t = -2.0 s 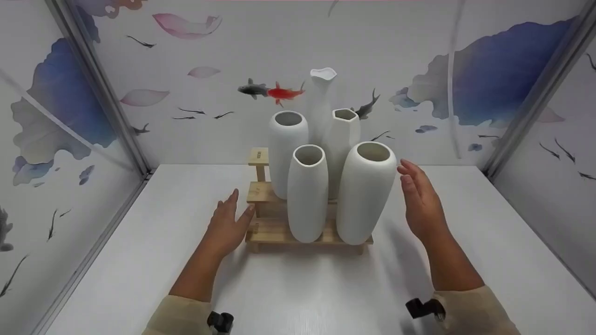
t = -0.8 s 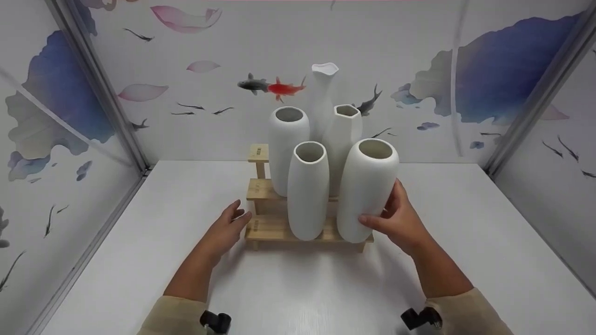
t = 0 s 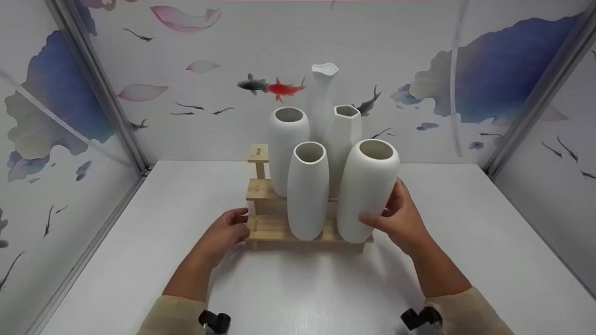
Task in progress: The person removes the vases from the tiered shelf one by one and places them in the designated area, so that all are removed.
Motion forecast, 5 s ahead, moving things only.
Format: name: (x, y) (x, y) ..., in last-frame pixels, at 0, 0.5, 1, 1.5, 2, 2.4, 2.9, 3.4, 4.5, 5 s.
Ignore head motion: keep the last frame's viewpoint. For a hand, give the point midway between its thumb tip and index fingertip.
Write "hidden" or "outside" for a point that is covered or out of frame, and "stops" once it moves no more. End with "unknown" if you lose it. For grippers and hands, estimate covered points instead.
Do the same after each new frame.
wide cream-white rounded vase: (367, 192) (376, 191) (393, 187) (405, 184) (401, 179) (397, 172) (392, 169) stops
right hand: (372, 195) (382, 193) (399, 188) (410, 183) (407, 175) (402, 172) (398, 170) (398, 169) (407, 158) (414, 155)

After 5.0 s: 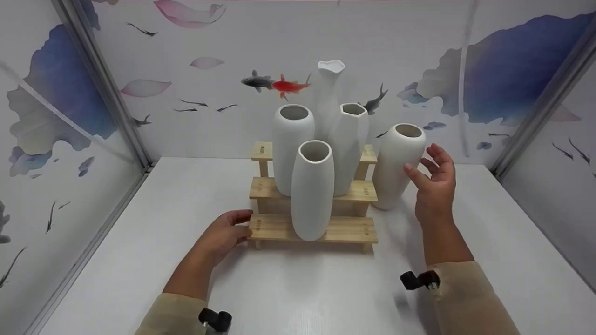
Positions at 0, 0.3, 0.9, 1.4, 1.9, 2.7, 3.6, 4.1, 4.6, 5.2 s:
slender white tapered vase: (313, 190) (313, 190) (313, 190) (313, 190) (313, 190) (313, 190) (313, 190) (315, 191) (321, 193) (337, 193)
right hand: (421, 155) (419, 152) (382, 166) (355, 181) (342, 191) (324, 203) (319, 204) (321, 205) (328, 205) (344, 203)

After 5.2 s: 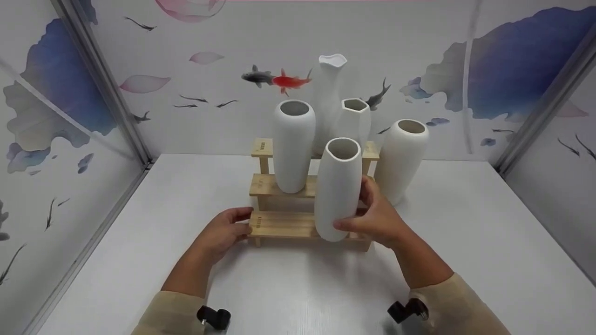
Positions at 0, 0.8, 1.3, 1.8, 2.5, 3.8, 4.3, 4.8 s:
slender white tapered vase: (338, 190) (383, 180) (409, 179) (431, 173) (443, 171) (440, 170) stops
right hand: (345, 200) (385, 188) (410, 185) (430, 180) (442, 178) (442, 180) (442, 178) (447, 174)

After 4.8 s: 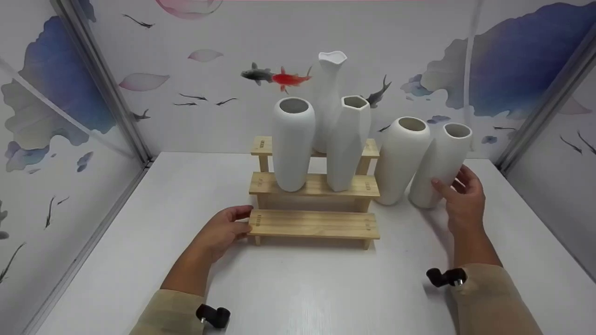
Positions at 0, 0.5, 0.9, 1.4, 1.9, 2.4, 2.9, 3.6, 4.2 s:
white faceted hexagonal vase: (348, 143) (348, 143) (348, 143) (348, 143) (348, 143) (348, 143) (348, 143) (350, 144) (369, 148)
right hand: (448, 171) (460, 160) (433, 157) (399, 163) (375, 167) (362, 160) (353, 156) (351, 155) (371, 159)

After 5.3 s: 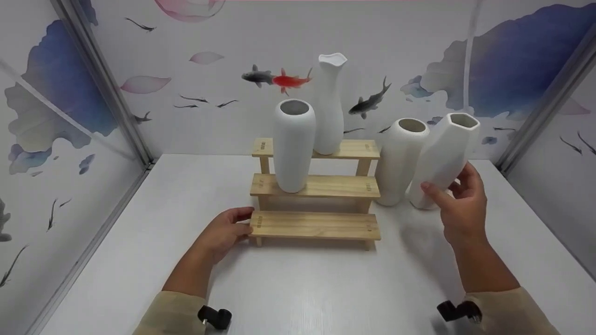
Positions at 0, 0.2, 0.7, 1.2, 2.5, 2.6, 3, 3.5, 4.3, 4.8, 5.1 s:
white faceted hexagonal vase: (443, 161) (455, 162) (487, 171) (489, 174) (478, 175) stops
right hand: (442, 170) (453, 172) (482, 179) (486, 183) (478, 185) (480, 185) (482, 187) (451, 184) (388, 188) (363, 188) (351, 185)

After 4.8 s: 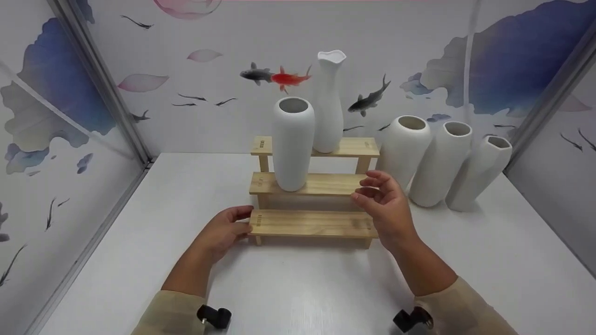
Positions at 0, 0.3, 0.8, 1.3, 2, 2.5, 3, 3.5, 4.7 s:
white round-shouldered vase: (292, 144) (292, 144) (292, 144) (292, 144) (294, 144) (298, 145) (304, 156) (321, 163) (390, 168)
right hand: (363, 186) (351, 183) (329, 171) (316, 164) (301, 157) (301, 158) (308, 170) (325, 176) (389, 181)

